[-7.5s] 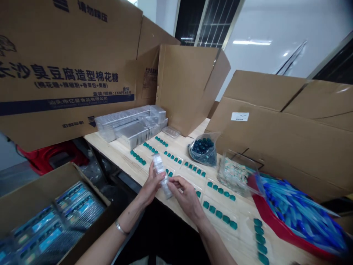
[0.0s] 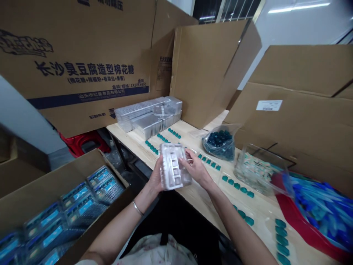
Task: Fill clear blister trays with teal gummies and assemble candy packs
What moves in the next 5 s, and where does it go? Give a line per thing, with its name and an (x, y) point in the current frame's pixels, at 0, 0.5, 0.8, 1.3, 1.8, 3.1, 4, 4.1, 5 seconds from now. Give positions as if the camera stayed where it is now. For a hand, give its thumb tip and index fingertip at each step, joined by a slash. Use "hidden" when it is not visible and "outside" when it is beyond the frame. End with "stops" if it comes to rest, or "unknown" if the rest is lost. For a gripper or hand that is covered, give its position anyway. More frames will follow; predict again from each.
stack of clear blister trays: (174, 166) (178, 151) (171, 163) (171, 162) (168, 164) (157, 156) (164, 156) (162, 155) (153, 150)
clear blister tray: hidden hidden hidden hidden hidden hidden hidden (168, 155) (181, 136)
left hand: (163, 154)/(179, 156) (152, 153)/(165, 151) (162, 155)/(171, 155) (172, 157)/(159, 146) (172, 162)/(159, 147) (160, 151)/(157, 143) (167, 154)/(163, 143) (166, 152)/(163, 143) (158, 146)/(154, 138)
right hand: (182, 158)/(183, 148) (190, 151)/(195, 145) (177, 178)/(181, 170) (177, 163)/(176, 165) (174, 165)/(174, 169) (188, 127)/(189, 130) (169, 148)/(168, 150) (170, 148)/(169, 150) (186, 129)/(187, 132)

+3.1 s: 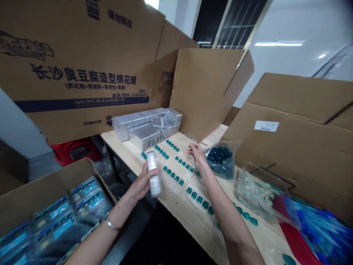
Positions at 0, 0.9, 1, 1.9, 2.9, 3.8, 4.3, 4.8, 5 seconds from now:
stack of clear blister trays: (154, 174) (161, 175) (159, 173) (150, 167) (158, 171) (163, 172) (156, 167) (165, 171) (165, 171)
clear blister tray: hidden hidden (166, 174) (181, 152) hidden hidden hidden hidden hidden
clear blister tray: hidden hidden hidden hidden (166, 171) (191, 148) hidden hidden hidden
clear blister tray: hidden hidden hidden hidden hidden hidden (185, 155) (192, 147) (192, 147)
left hand: (158, 170)/(155, 158) (166, 172)/(161, 159) (164, 170)/(161, 158) (156, 163)/(151, 153) (162, 167)/(160, 157) (168, 170)/(162, 154) (163, 164)/(160, 156) (172, 170)/(162, 154) (171, 170)/(164, 155)
right hand: (188, 142)/(189, 145) (168, 167)/(166, 168) (168, 166)/(167, 167) (186, 145)/(187, 147) (168, 163)/(166, 164) (169, 164)/(166, 166) (193, 148)/(192, 148) (169, 165)/(167, 168) (171, 165)/(169, 167)

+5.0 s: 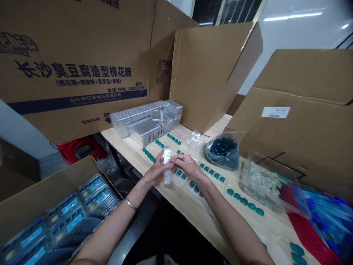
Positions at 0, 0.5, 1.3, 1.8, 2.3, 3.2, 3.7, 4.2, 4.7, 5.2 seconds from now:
stack of clear blister trays: (167, 166) (162, 162) (164, 161) (193, 138) hidden hidden hidden hidden hidden hidden
stack of clear blister trays: hidden hidden hidden hidden (119, 126) (119, 126) (116, 126) (113, 126) (105, 130) (127, 146)
clear blister tray: hidden (181, 156) (191, 139) hidden hidden hidden hidden hidden hidden hidden
left hand: (173, 164)/(165, 149) (166, 159)/(165, 153) (162, 152)/(165, 149) (144, 147)/(144, 143) (123, 122)/(122, 117) (123, 121)/(124, 119) (124, 122)/(121, 118) (119, 123)/(117, 118) (100, 123)/(92, 119) (113, 140)/(106, 134)
right hand: (172, 159)/(170, 162) (187, 150)/(185, 150) (166, 172)/(167, 171) (198, 139)/(195, 139) (171, 148)/(171, 151) (128, 122)/(122, 116) (130, 123)/(121, 116) (130, 123)/(122, 116) (129, 124)/(121, 115) (129, 163)/(124, 149)

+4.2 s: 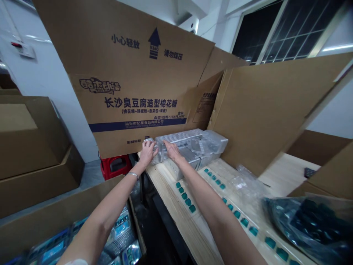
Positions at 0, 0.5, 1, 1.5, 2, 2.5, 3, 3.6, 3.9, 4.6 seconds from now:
stack of clear blister trays: (152, 150) (144, 153) (167, 182) (199, 245) outside outside outside (225, 262) outside outside
left hand: (158, 149)/(157, 144) (143, 147)/(138, 142) (156, 173)/(149, 163) (203, 246)/(205, 231) outside/(224, 247) outside/(223, 244) outside/(233, 252) outside/(222, 230) outside/(224, 235) outside/(227, 264)
right hand: (168, 150)/(162, 142) (167, 152)/(162, 141) (168, 208)/(165, 187) outside outside outside outside outside outside outside

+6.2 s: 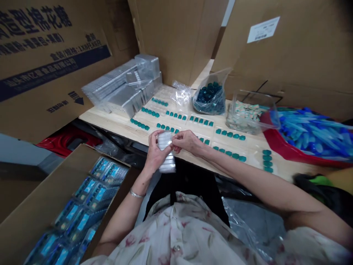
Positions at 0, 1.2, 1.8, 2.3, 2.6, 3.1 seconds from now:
right hand: (173, 143)/(172, 145) (172, 156)/(171, 155) (173, 158)/(172, 159) (177, 151)/(179, 150) (168, 152)/(171, 153) (176, 142)/(178, 142)

